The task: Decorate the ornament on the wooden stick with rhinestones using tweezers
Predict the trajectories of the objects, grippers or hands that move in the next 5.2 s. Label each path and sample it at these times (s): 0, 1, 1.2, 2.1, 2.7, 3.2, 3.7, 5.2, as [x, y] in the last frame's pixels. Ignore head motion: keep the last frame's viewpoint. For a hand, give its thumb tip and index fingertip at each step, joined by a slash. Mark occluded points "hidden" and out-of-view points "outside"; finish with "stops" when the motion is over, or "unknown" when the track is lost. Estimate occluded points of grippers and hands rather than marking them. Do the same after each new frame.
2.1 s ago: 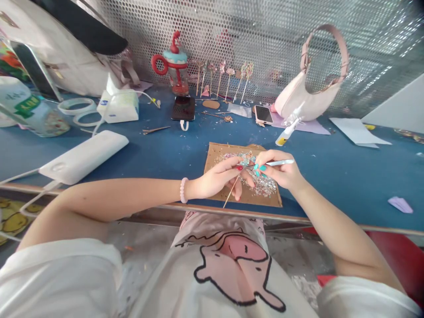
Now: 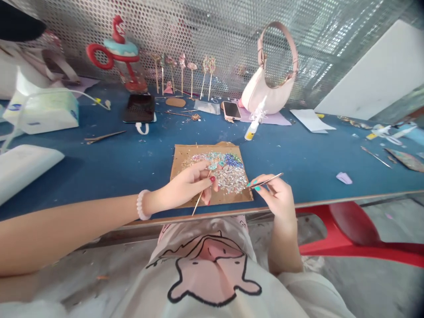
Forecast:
metal tweezers: [264, 181] [237, 187] [233, 186] [226, 171] [232, 187] [251, 205] [250, 197] [253, 189]
left hand: [220, 182]/[216, 175] [223, 180]/[214, 185] [221, 183]/[214, 186] [217, 180]/[208, 182] [219, 188]/[214, 192] [219, 183]/[213, 194] [218, 185]/[209, 190] [216, 189]/[210, 192]
right hand: [255, 186]/[254, 185] [224, 189]/[228, 179] [226, 189]/[235, 177] [252, 178]/[249, 181] [225, 191]/[230, 183] [243, 206]/[245, 206] [240, 197]/[239, 198] [243, 190]/[243, 190]

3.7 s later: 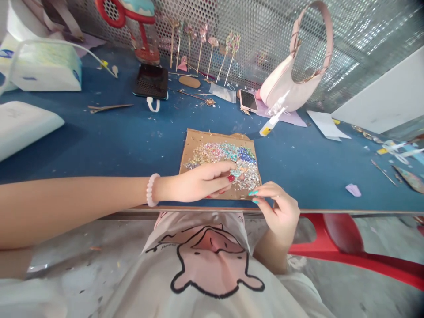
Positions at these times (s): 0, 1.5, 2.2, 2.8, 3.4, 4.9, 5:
wooden stick with jeweled ornament: [215, 185] [215, 184] [214, 184] [215, 184] [206, 188] [198, 192] [197, 192]
metal tweezers: [265, 197] [267, 188] [268, 192] [267, 191] [269, 191] [266, 190] [268, 187]
left hand: [235, 180]/[225, 184] [231, 184]/[226, 186] [229, 183]/[228, 188] [230, 182]/[228, 186] [224, 192]/[221, 197] [211, 199]/[224, 200] [213, 199]/[225, 200]
right hand: [252, 195]/[253, 197] [256, 188]/[257, 189] stops

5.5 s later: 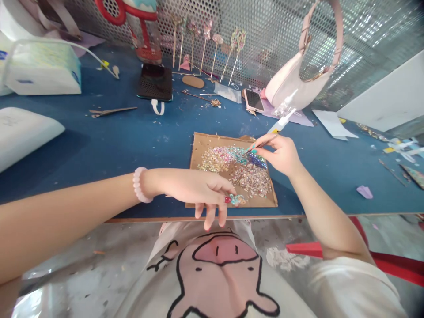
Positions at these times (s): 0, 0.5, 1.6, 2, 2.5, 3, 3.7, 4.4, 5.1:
wooden stick with jeweled ornament: [207, 199] [207, 197] [206, 197] [200, 196] [191, 199] stops
metal tweezers: [260, 145] [259, 145] [260, 145] [260, 156] [253, 177] [251, 179] stops
left hand: [229, 204]/[237, 206] [230, 206]/[228, 210] [233, 205]/[227, 207] [226, 209]/[226, 206] [210, 207]/[211, 208] [212, 208]/[214, 204] [214, 204]/[215, 206] stops
right hand: [251, 148]/[252, 148] [250, 151]/[253, 149] [250, 150]/[253, 149] [252, 161]/[252, 160] [247, 187]/[247, 187] stops

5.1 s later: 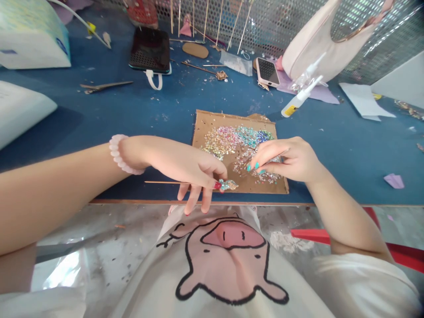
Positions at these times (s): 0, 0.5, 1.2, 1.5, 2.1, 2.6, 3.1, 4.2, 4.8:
metal tweezers: [259, 163] [259, 163] [257, 165] [257, 165] [259, 165] [260, 166] [261, 165] [265, 171] [264, 172]
left hand: [215, 189]/[217, 193] [216, 191]/[220, 194] [213, 194]/[219, 195] [214, 193]/[220, 193] [218, 194]/[220, 194] [216, 193]/[220, 194] [216, 191]/[220, 192] [212, 192]/[226, 193] [216, 191]/[226, 192]
right hand: [255, 170]/[256, 171] [254, 170]/[255, 171] [253, 172]/[254, 172] [253, 173]/[254, 173] [253, 172]/[254, 172] [252, 175]/[254, 175] [252, 174]/[255, 174] [246, 180]/[248, 179] [244, 181]/[246, 180]

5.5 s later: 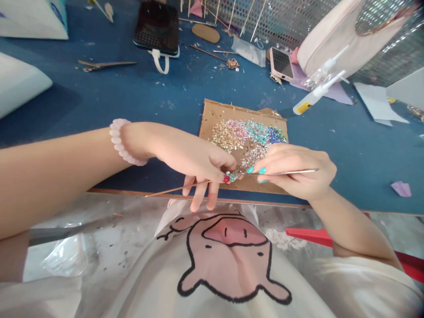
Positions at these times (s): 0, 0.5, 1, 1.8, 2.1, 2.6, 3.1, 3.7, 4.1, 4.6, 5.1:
metal tweezers: [278, 173] [279, 175] [279, 179] [285, 159] [284, 148] [274, 153] [273, 154] [275, 155] [288, 155] [285, 159] [284, 159]
left hand: [225, 187]/[235, 191] [226, 189]/[236, 190] [223, 189]/[234, 191] [224, 190]/[229, 189] [225, 190]/[227, 189] [226, 189]/[227, 189] [230, 191]/[226, 190] [227, 191]/[225, 190] stops
right hand: [255, 179]/[258, 181] [254, 180]/[259, 183] [254, 183]/[259, 185] [268, 167]/[274, 164] [265, 155]/[267, 154] [258, 161]/[260, 161] [259, 161]/[261, 162] [261, 163]/[262, 163] [271, 163]/[274, 164] [275, 165]/[278, 171] [273, 166]/[276, 171]

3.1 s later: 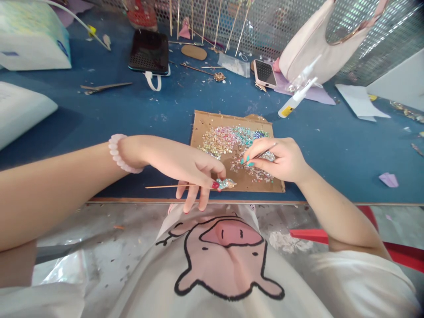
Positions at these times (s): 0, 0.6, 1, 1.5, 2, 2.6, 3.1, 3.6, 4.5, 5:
metal tweezers: [258, 155] [259, 156] [270, 156] [268, 159] [268, 159] [266, 160] [260, 164] [260, 165] [262, 164] [261, 160]
left hand: [220, 192]/[217, 192] [218, 192]/[216, 192] [218, 193]/[215, 192] [218, 194]/[214, 190] [218, 194]/[213, 190] [217, 189]/[217, 192] [216, 207]/[219, 197] [215, 192]/[216, 191] stops
right hand: [246, 163]/[248, 163] [247, 164]/[249, 164] [257, 164]/[259, 164] [260, 166]/[263, 170] [259, 166]/[261, 171] [258, 167]/[260, 171] [252, 171]/[254, 176] [252, 172]/[255, 175] [251, 171]/[254, 175] [251, 167]/[253, 167]

